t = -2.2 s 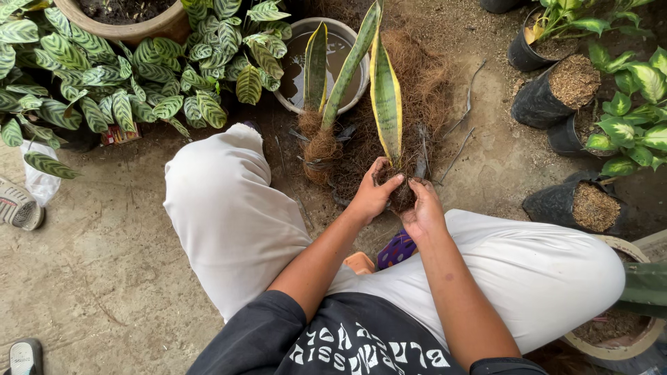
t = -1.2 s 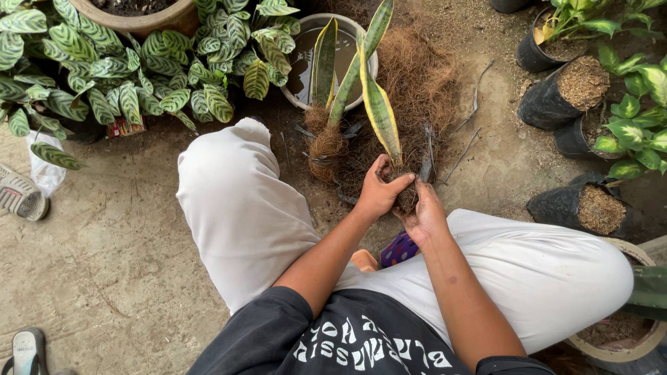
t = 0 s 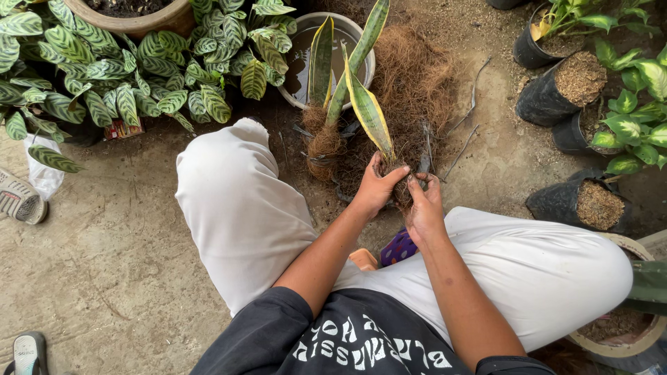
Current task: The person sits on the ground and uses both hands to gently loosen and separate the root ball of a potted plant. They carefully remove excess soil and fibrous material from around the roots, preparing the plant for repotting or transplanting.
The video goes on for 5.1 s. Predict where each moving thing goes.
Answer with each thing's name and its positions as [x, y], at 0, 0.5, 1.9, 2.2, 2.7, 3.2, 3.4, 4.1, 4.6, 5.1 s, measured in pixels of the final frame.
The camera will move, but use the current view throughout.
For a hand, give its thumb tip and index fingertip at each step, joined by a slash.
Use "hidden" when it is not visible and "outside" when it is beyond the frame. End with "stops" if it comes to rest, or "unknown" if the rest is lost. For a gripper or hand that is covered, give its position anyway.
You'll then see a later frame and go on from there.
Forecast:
yellow-edged snake plant with root ball: [378, 131] [381, 131] [373, 124] [385, 121] [380, 118] [376, 110] [381, 99] [398, 106] [391, 100] [393, 104]
left hand: [406, 168]/[398, 155] [407, 168]/[399, 155] [401, 164]/[398, 160] [403, 164]/[397, 167] [401, 165]/[380, 160] [389, 158]/[374, 154] [380, 153]/[384, 148] [394, 166]/[398, 164] [379, 156]/[394, 163] [382, 164]/[399, 172]
right hand: [412, 180]/[416, 176] [416, 180]/[416, 177] [411, 179]/[411, 174] [414, 178]/[415, 166] [411, 179]/[409, 170] [405, 180]/[406, 166] [401, 182]/[405, 166] [392, 200]/[404, 172] [402, 207]/[398, 171] [387, 213]/[397, 173]

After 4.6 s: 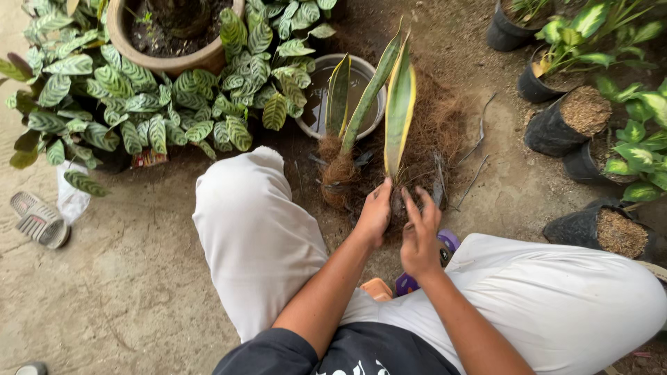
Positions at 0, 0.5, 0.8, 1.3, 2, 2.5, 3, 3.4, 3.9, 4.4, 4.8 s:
yellow-edged snake plant with root ball: [397, 127] [399, 130] [388, 134] [391, 140] [378, 135] [382, 142] [379, 140] [390, 140] [390, 138] [374, 145] [386, 140]
left hand: [386, 179]/[401, 186] [389, 187]/[406, 195] [393, 184]/[401, 189] [406, 198]/[405, 194] [402, 191]/[402, 191] [402, 191]/[402, 187] [404, 191]/[399, 185] [408, 189]/[403, 183] [408, 187]/[403, 181] [409, 188]/[397, 176] [414, 189]/[394, 173]
right hand: [410, 224]/[405, 192] [396, 230]/[404, 194] [408, 226]/[406, 191] [437, 214]/[434, 190] [418, 214]/[421, 199] [411, 218]/[407, 214] [415, 216]/[414, 215] [414, 214]/[412, 211] [413, 215]/[411, 211] [417, 204]/[417, 200] [420, 204]/[419, 201]

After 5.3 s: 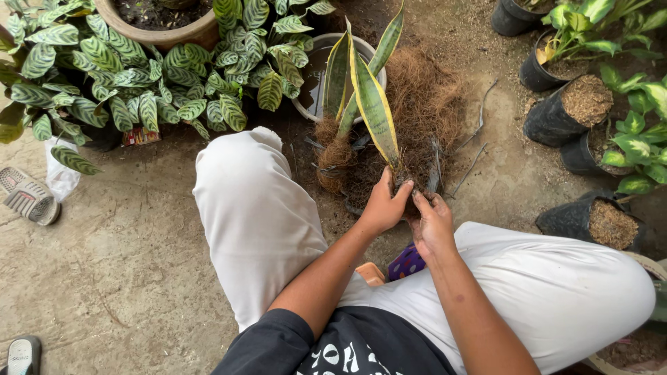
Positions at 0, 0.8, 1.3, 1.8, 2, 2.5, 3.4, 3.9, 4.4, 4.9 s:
yellow-edged snake plant with root ball: [380, 125] [361, 133] [360, 127] [363, 124] [362, 124] [361, 120] [356, 123] [374, 111] [385, 109] [377, 110]
left hand: [411, 183]/[401, 169] [391, 163]/[389, 172] [386, 162]/[389, 169] [387, 162]/[390, 171] [387, 163]/[388, 171] [390, 161]/[393, 165] [381, 153]/[384, 161] [388, 151]/[392, 147] [399, 156]/[399, 155] [398, 157]/[394, 150]
right hand: [418, 194]/[417, 189] [400, 203]/[406, 197] [401, 205]/[405, 198] [399, 203]/[408, 190] [400, 203]/[409, 192] [403, 202]/[408, 190] [392, 203]/[404, 188] [403, 188]/[404, 186] [406, 190]/[409, 181] [406, 189]/[415, 183]

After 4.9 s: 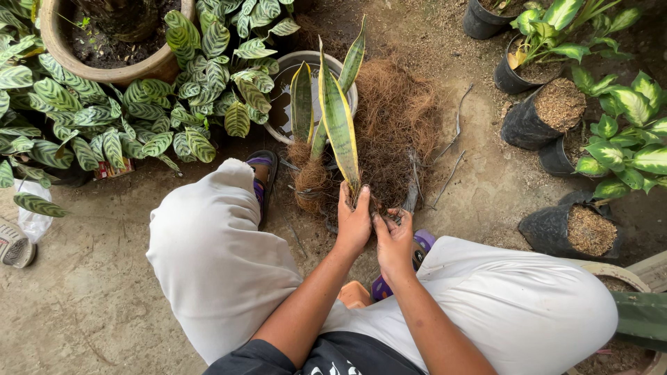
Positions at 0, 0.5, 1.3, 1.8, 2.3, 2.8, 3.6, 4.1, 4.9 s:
left hand: [366, 188]/[362, 180] [364, 187]/[364, 185] [367, 187]/[356, 176] [368, 188]/[364, 180] [365, 189]/[361, 179] [365, 187]/[351, 176] [350, 186]/[346, 178] [356, 189]/[348, 179] [359, 191]/[357, 179]

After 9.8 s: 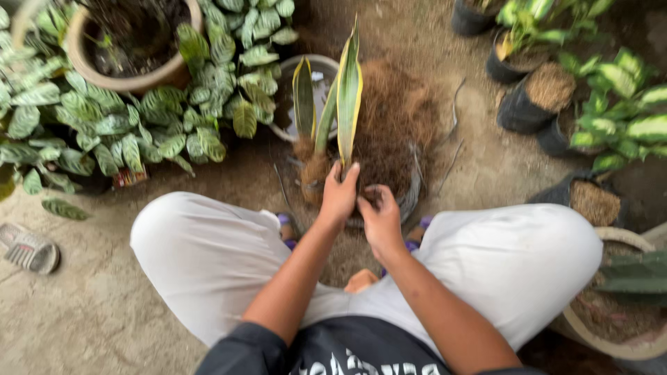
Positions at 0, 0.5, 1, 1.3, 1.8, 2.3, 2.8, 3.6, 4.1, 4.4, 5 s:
yellow-edged snake plant with root ball: [348, 117] [344, 118] [331, 109] [337, 107] [341, 118] [338, 118] [331, 134] [328, 144] [331, 141] stops
left hand: [354, 165]/[346, 159] [355, 166]/[356, 164] [353, 160]/[354, 162] [356, 164]/[356, 162] [356, 166]/[359, 162] [353, 169]/[353, 164] [341, 172]/[343, 163] [334, 168]/[330, 170] [337, 168]/[332, 171] stops
right hand: [360, 200]/[365, 194] [358, 199]/[360, 186] [358, 194]/[361, 185] [359, 194]/[362, 187] [363, 194]/[367, 187] [362, 194]/[374, 182] [418, 164]/[417, 167] [376, 206]/[386, 198] [372, 199]/[373, 193] [384, 186]/[396, 170] [377, 208]/[380, 199]

